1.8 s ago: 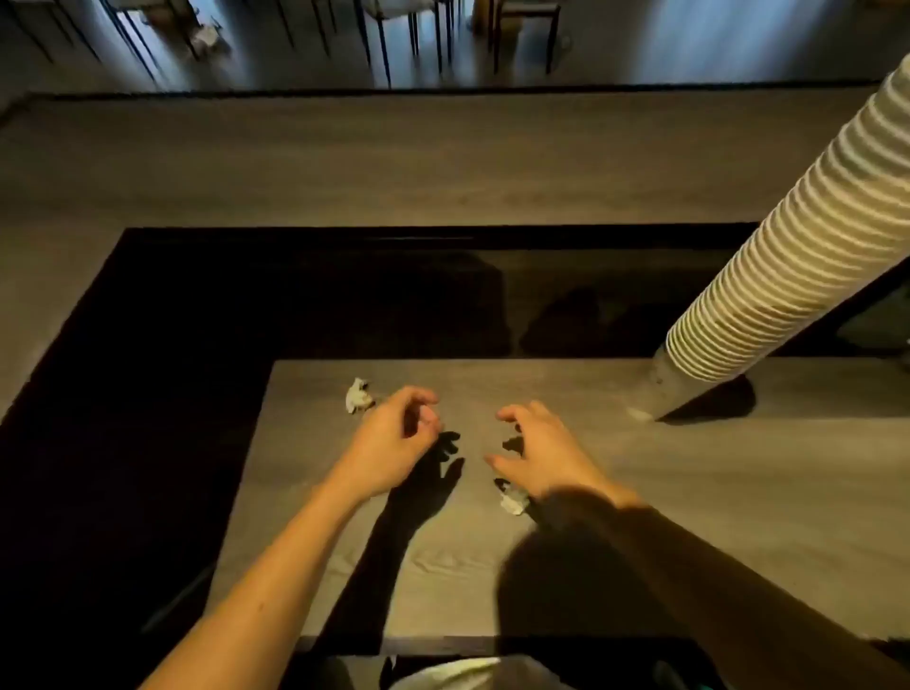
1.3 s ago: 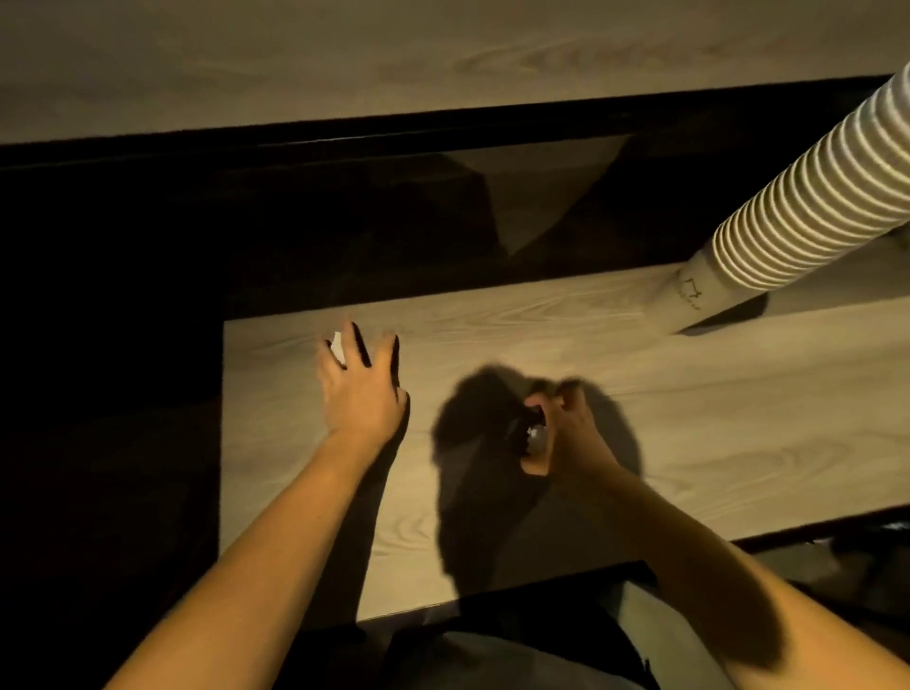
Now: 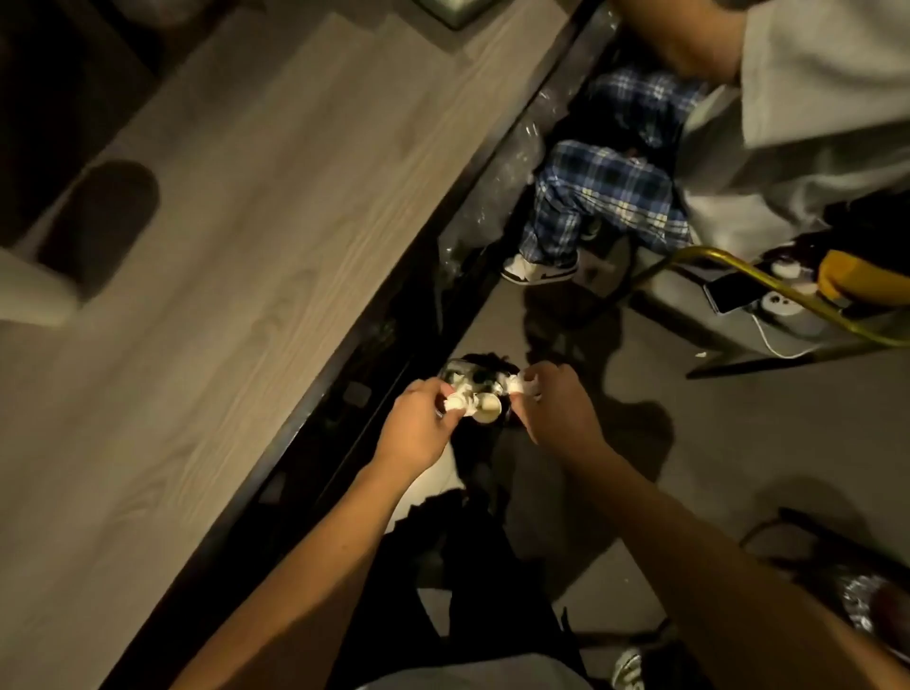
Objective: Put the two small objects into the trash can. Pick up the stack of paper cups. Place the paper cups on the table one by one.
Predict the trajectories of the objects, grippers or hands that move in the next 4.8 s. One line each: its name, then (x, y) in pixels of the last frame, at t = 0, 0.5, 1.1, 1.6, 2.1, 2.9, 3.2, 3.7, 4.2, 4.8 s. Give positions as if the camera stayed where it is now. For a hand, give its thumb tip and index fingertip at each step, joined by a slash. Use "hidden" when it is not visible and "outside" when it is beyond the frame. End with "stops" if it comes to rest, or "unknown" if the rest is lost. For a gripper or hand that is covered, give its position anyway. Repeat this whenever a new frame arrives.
stack of white paper cups: (31, 292) (31, 292) (31, 292) (31, 292) outside outside hidden outside outside outside
left hand: (465, 408)/(455, 398) (488, 390)/(471, 368) (427, 382)/(427, 362) outside outside unknown
right hand: (517, 398)/(524, 384) (515, 396)/(530, 381) (445, 396)/(450, 385) outside outside outside unknown

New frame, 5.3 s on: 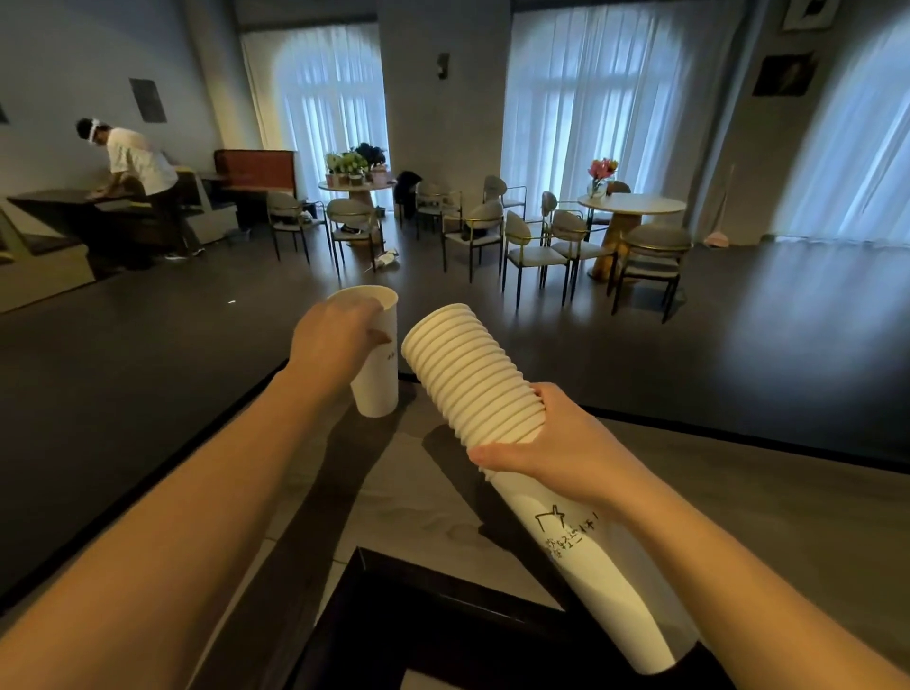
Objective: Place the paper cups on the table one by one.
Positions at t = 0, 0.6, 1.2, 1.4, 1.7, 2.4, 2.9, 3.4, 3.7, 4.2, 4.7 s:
stack of white paper cups: (533, 481) (576, 487) (673, 534) (656, 522) (636, 503) (690, 532) (752, 557) (726, 535) (753, 551) (869, 597) (841, 557)
white paper cup: hidden hidden (458, 373) (447, 368) (441, 357) (435, 348) stops
white paper cup: hidden hidden hidden hidden hidden (548, 351) (530, 380) (520, 364) (517, 357) stops
white paper cup: hidden hidden hidden hidden hidden hidden hidden hidden hidden (649, 329) (607, 378)
left hand: (386, 334)/(378, 311) (456, 309)/(464, 332) (460, 335)/(455, 339) (451, 341)/(456, 329) (446, 328)/(445, 312) (564, 354)/(565, 360) (546, 352)/(541, 343) (529, 343)/(521, 323) (646, 334)/(648, 373) (630, 275)/(613, 275) (626, 353)/(617, 335)
right hand: (471, 458)/(512, 388) (503, 463)/(543, 386) (589, 506)/(618, 425) (578, 495)/(608, 414) (565, 476)/(595, 402) (614, 513)/(635, 416) (663, 521)/(685, 431) (644, 499)/(671, 416) (660, 511)/(689, 419) (762, 558)/(784, 443) (763, 527)/(774, 432)

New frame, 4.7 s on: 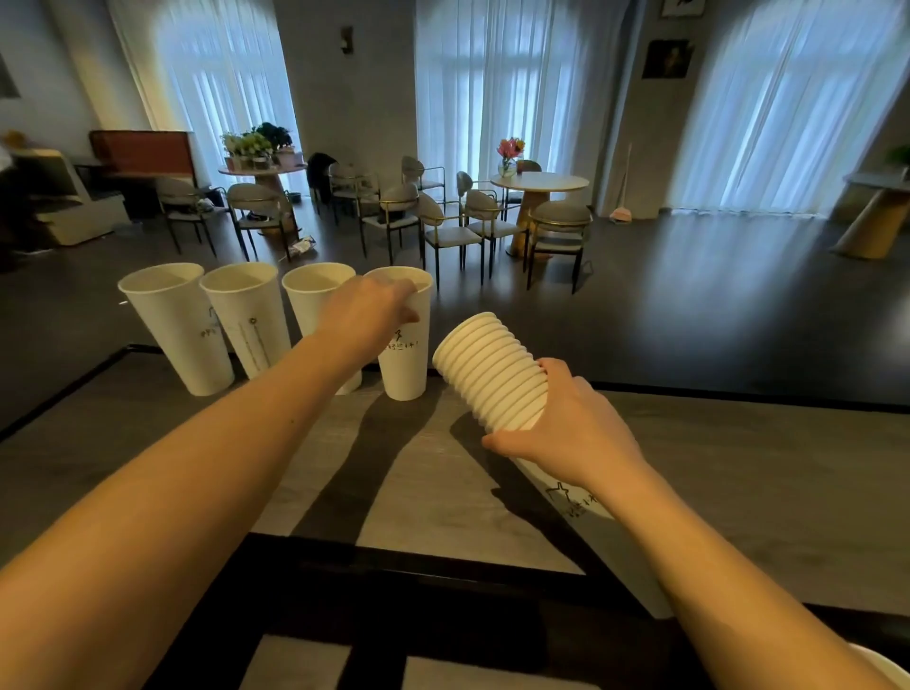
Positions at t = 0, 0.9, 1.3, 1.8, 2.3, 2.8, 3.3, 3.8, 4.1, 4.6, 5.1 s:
stack of white paper cups: (543, 458) (589, 467) (660, 460) (666, 460) (716, 476) (771, 471) (764, 470) (796, 482) (849, 495) (860, 497) (907, 507)
white paper cup: hidden (489, 307) (491, 348) (489, 342) (555, 335) stops
white paper cup: hidden hidden hidden hidden (724, 346) (685, 323) (610, 345) (762, 349) stops
white paper cup: hidden hidden hidden hidden hidden hidden hidden (774, 362) (771, 320) (686, 354) (612, 334)
left hand: (413, 311)/(409, 296) (499, 303)/(498, 294) (500, 313)/(498, 310) (515, 302)/(507, 277) (640, 340)/(639, 344) (608, 284)/(586, 285) (576, 322)/(566, 306) (727, 360)/(737, 355) (704, 282)/(688, 266) (661, 326)/(664, 301) (843, 362)/(842, 372)
right hand: (484, 443)/(526, 367) (514, 456)/(560, 364) (592, 441)/(640, 356) (600, 443)/(643, 355) (642, 468)/(677, 357) (709, 463)/(747, 370) (703, 456)/(738, 367) (727, 468)/(754, 365) (766, 478)/(793, 375) (784, 476)/(814, 379) (819, 473)/(842, 381)

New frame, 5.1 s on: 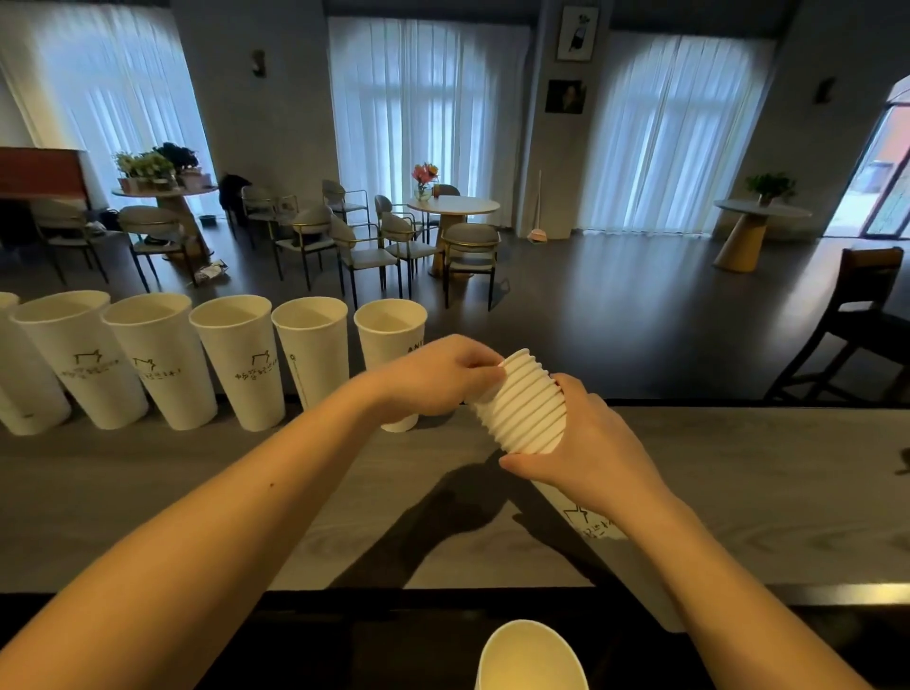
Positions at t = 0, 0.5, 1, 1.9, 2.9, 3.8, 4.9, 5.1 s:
stack of white paper cups: (569, 487) (618, 489) (630, 505) (676, 499) (647, 513) (74, 581) outside outside
white paper cup: (500, 373) (496, 326) (470, 363) stops
white paper cup: hidden hidden hidden (573, 327) (545, 369) (496, 385) stops
left hand: (504, 363)/(518, 372) (482, 277)/(479, 271) (489, 336)/(484, 336) (572, 281)/(562, 276) (567, 329)/(565, 328) outside outside outside
right hand: (498, 464)/(541, 380) (550, 466)/(596, 385) (562, 474)/(609, 398) (604, 469)/(659, 391) (551, 462)/(609, 386) outside/(46, 437) outside outside

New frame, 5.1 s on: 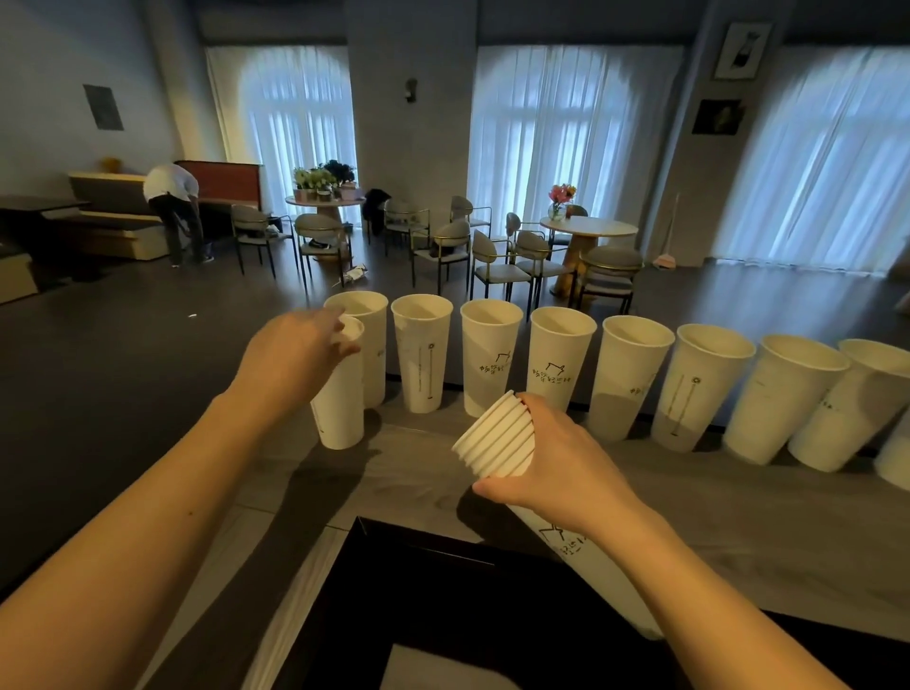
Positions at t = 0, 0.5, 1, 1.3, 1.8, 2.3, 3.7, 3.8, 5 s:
stack of white paper cups: (550, 512) (547, 527) (596, 515) (595, 511) (625, 526) (665, 520) (730, 530) (739, 531) (796, 543)
white paper cup: hidden (469, 416) (406, 398) (405, 392) stops
white paper cup: hidden hidden hidden hidden (556, 414) (522, 370) (475, 395) stops
white paper cup: hidden hidden hidden hidden hidden hidden (618, 402) (604, 384) (556, 394)
left hand: (356, 344)/(345, 316) (475, 442)/(477, 425) (411, 379)/(421, 360) (409, 375)/(420, 352) (561, 421)/(578, 425) (506, 343)/(510, 326) (614, 381)/(611, 362) (594, 360)/(594, 347) (736, 450)/(735, 435)
right hand: (470, 487)/(507, 392) (458, 508)/(487, 408) (513, 488)/(547, 387) (514, 482)/(551, 379) (529, 479)/(567, 396) (581, 482)/(604, 412) (639, 495)/(651, 414) (654, 493)/(677, 412) (705, 497)/(712, 415)

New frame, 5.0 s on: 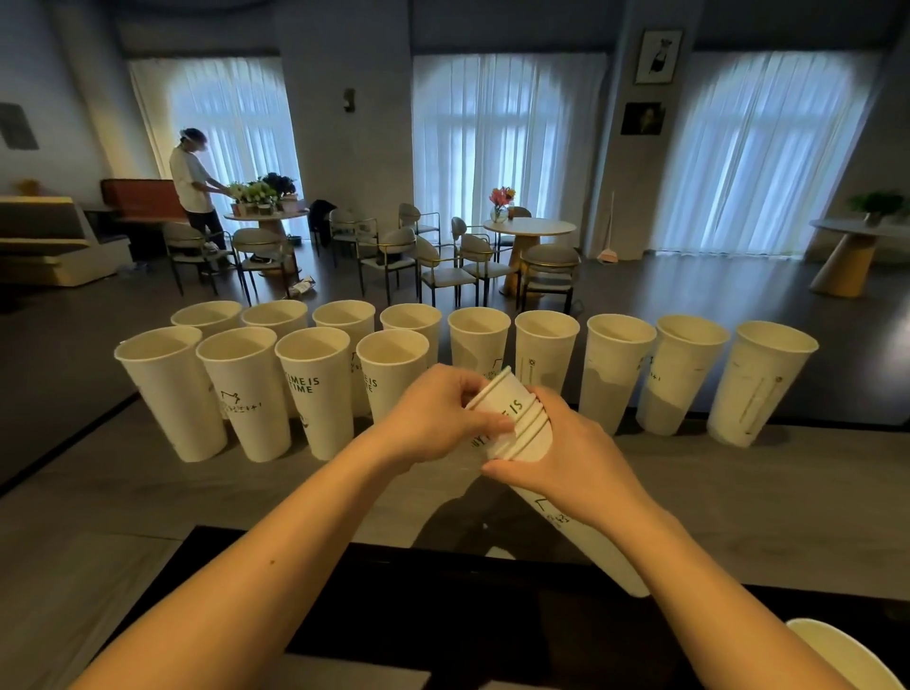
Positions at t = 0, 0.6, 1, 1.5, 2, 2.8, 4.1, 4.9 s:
stack of white paper cups: (562, 498) (605, 501) (603, 502) (675, 499) (730, 515) (780, 518) hidden hidden
white paper cup: (498, 405) (472, 404) (463, 386) stops
white paper cup: hidden hidden (554, 408) (584, 399) (536, 414) (526, 392) stops
white paper cup: hidden hidden hidden hidden hidden (735, 427) (661, 421) (665, 425)
white paper cup: hidden hidden hidden hidden hidden hidden (711, 418) (740, 430)
left hand: (510, 419)/(511, 406) (497, 384)/(499, 355) (575, 391)/(573, 405) (609, 399)/(606, 389) (579, 394)/(576, 375) (744, 449)/(743, 443) (682, 392)/(669, 344) outside
right hand: (479, 465)/(510, 391) (526, 454)/(570, 385) (518, 447)/(560, 379) (588, 479)/(611, 400) (641, 476)/(665, 403) (684, 490)/(692, 412) (705, 403)/(742, 359) outside

